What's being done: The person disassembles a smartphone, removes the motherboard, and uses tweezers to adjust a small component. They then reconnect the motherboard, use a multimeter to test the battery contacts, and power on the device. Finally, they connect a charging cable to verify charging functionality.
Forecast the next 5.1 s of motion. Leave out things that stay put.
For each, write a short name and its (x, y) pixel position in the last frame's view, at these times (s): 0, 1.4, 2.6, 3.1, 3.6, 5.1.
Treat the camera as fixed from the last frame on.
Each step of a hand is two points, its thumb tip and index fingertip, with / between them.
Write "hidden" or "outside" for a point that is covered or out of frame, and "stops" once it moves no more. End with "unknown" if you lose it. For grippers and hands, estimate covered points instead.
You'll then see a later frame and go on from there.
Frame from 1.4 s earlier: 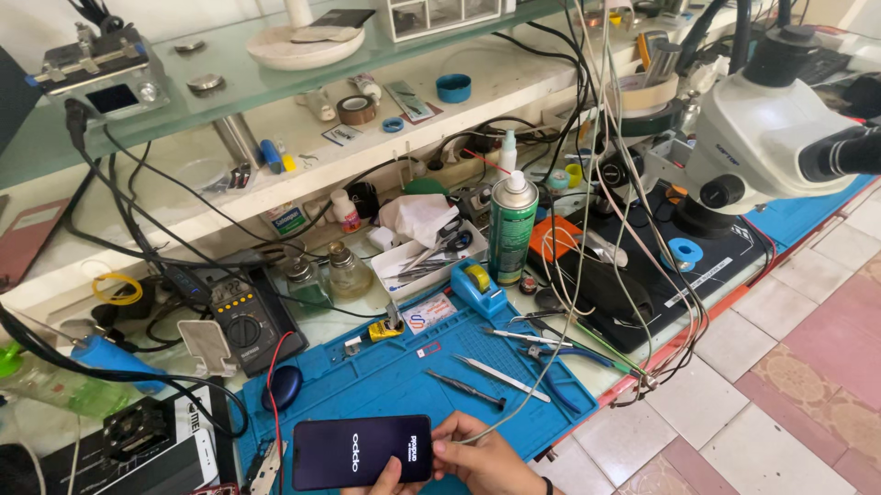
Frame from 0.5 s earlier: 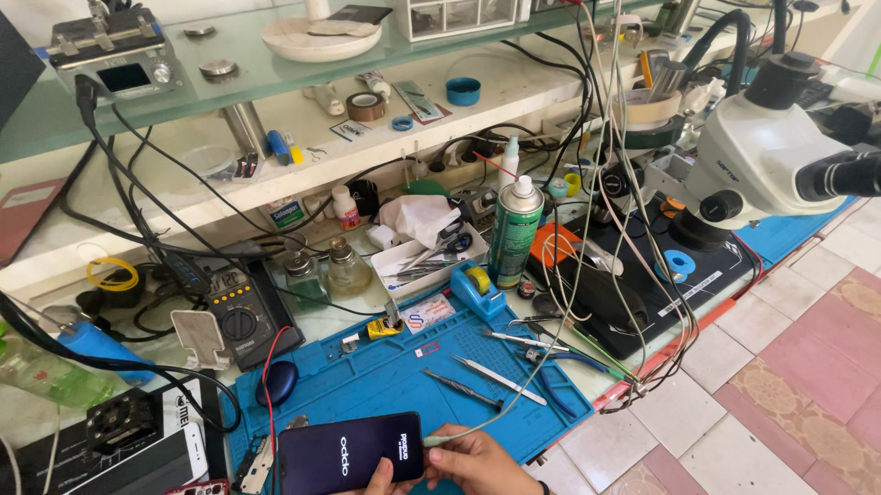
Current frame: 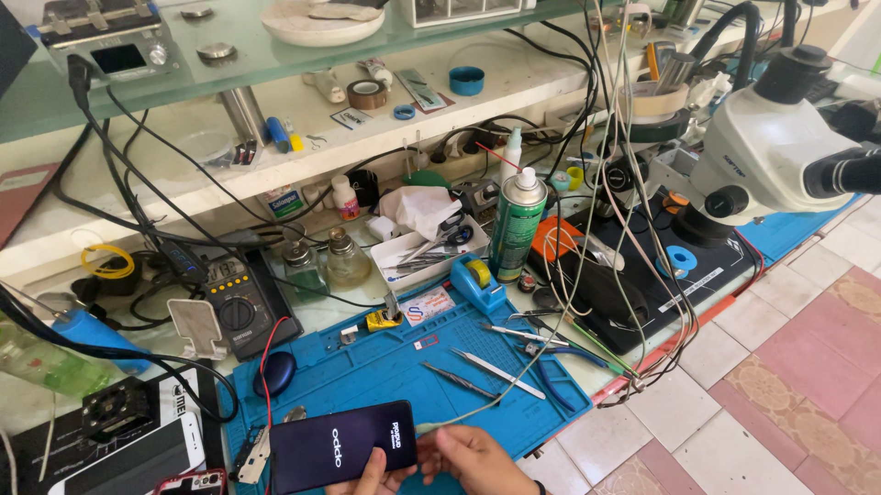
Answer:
black OPPO smartphone: (343, 445) (352, 446) (356, 448) (376, 440) (377, 442) (358, 449)
pale charging cable: (515, 382) (521, 385) (524, 386) (534, 381) (532, 379) (523, 388)
left hand: (382, 439)/(366, 406) (389, 449)/(377, 417) (394, 453)/(380, 420) (414, 456)/(401, 430) (414, 457)/(406, 435) (395, 459)/(384, 434)
right hand: (437, 427)/(412, 448) (435, 447)/(419, 454) (441, 449)/(427, 459) (465, 439)/(445, 447) (465, 439)/(444, 448) (440, 447)/(424, 453)

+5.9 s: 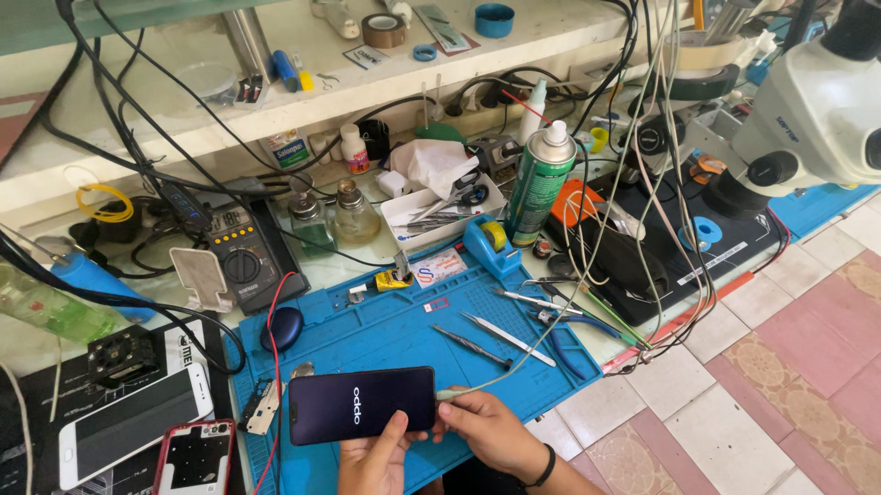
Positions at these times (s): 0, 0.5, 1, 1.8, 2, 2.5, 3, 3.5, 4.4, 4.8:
black OPPO smartphone: (362, 404) (363, 404) (362, 405) (377, 404) (377, 405) (377, 407) (379, 414) (423, 405) (429, 417) (435, 409)
pale charging cable: (531, 352) (531, 351) (530, 351) (547, 341) (544, 346) (546, 344) (545, 364) (567, 376) (532, 480) outside
left hand: (400, 415)/(390, 389) (400, 414)/(391, 388) (400, 415)/(390, 389) (414, 417)/(412, 404) (417, 418)/(413, 405) (417, 418)/(411, 404) (418, 434)/(410, 406) (443, 439)/(416, 380) (450, 451)/(445, 379) (427, 414)/(433, 385)
right hand: (444, 407)/(428, 411) (444, 406)/(428, 410) (443, 406)/(427, 411) (474, 385)/(443, 408) (476, 388)/(446, 410) (475, 390)/(445, 411) (481, 437)/(453, 447) (466, 453)/(467, 414) (461, 402)/(449, 377) (459, 401)/(448, 374)

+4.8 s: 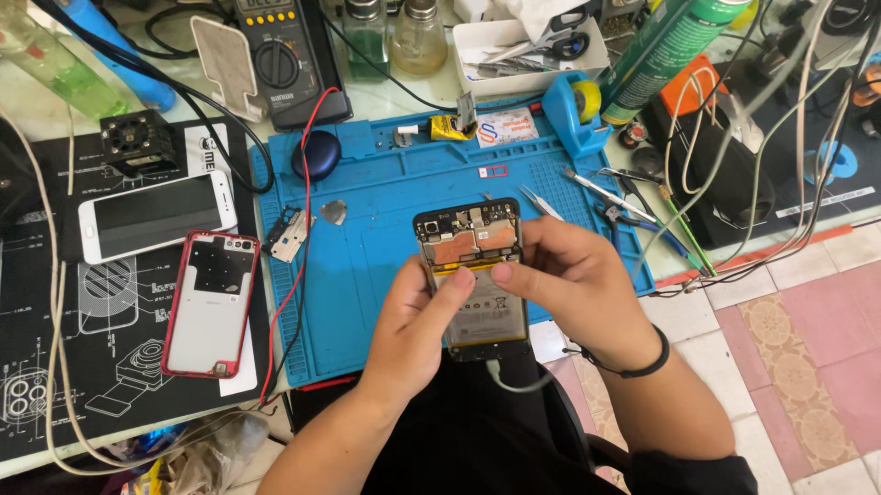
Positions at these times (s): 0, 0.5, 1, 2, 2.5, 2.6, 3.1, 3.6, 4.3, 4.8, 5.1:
black OPPO smartphone: (472, 279) (480, 288) (488, 290) (491, 290) (493, 286) (492, 287) (490, 286) (464, 278) (459, 289) (454, 285) (455, 283)
pale charging cable: (542, 384) (548, 347) (542, 343) (543, 346) (543, 344) (548, 350) (542, 344) (537, 348) (550, 343) (558, 339) (560, 337)
left hand: (463, 282)/(472, 255) (470, 296)/(478, 273) (478, 298)/(488, 273) (482, 293)/(489, 273) (489, 293)/(486, 276) (490, 295)/(486, 276) (491, 300)/(485, 273) (474, 277)/(471, 254) (462, 276)/(454, 259) stops
right hand: (501, 277)/(494, 247) (518, 284)/(509, 264) (530, 281)/(509, 258) (515, 277)/(501, 253) (497, 275)/(480, 255) (496, 272)/(481, 254) (491, 274)/(478, 256) (488, 229)/(485, 185) (444, 246)/(407, 187) (435, 238)/(399, 189) (435, 233)/(403, 182)

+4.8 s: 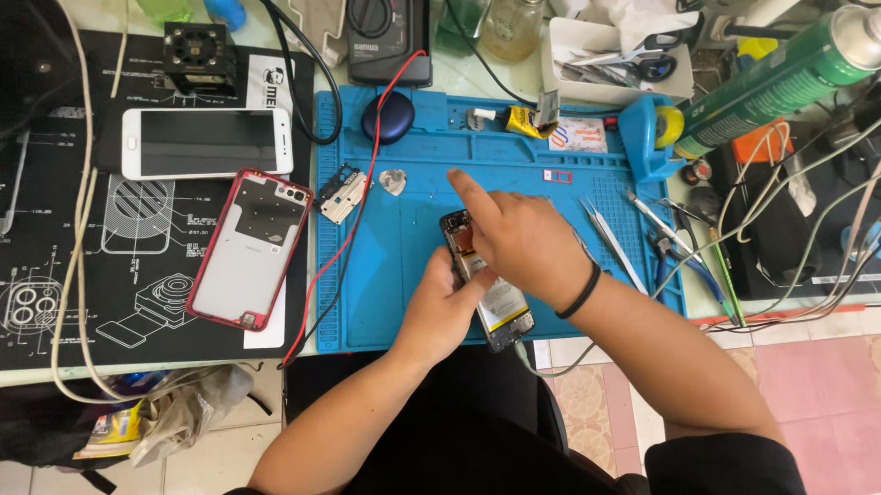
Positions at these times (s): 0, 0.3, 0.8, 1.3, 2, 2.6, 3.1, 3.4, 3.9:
black OPPO smartphone: (486, 281) (489, 279) (482, 292) (444, 267) (441, 242) (524, 240) (594, 229) (601, 224) (584, 258)
pale charging cable: (582, 356) (585, 355) (579, 354) (557, 324) (602, 291) (659, 258) (682, 246) (682, 248) (704, 257)
left hand: (491, 267)/(483, 247) (494, 272)/(486, 253) (485, 273)/(479, 247) (448, 256)/(444, 224) (431, 246)/(422, 199) (450, 260)/(453, 236) (466, 270)/(473, 257) (468, 273)/(474, 259) (465, 279)/(468, 254)
right hand: (480, 229)/(459, 172) (486, 225)/(469, 167) (466, 233)/(449, 178) (439, 179)/(434, 159) (458, 309)/(473, 232) (580, 296)/(514, 247) (652, 289)/(573, 230) (655, 289)/(575, 227) (603, 341)/(570, 257)

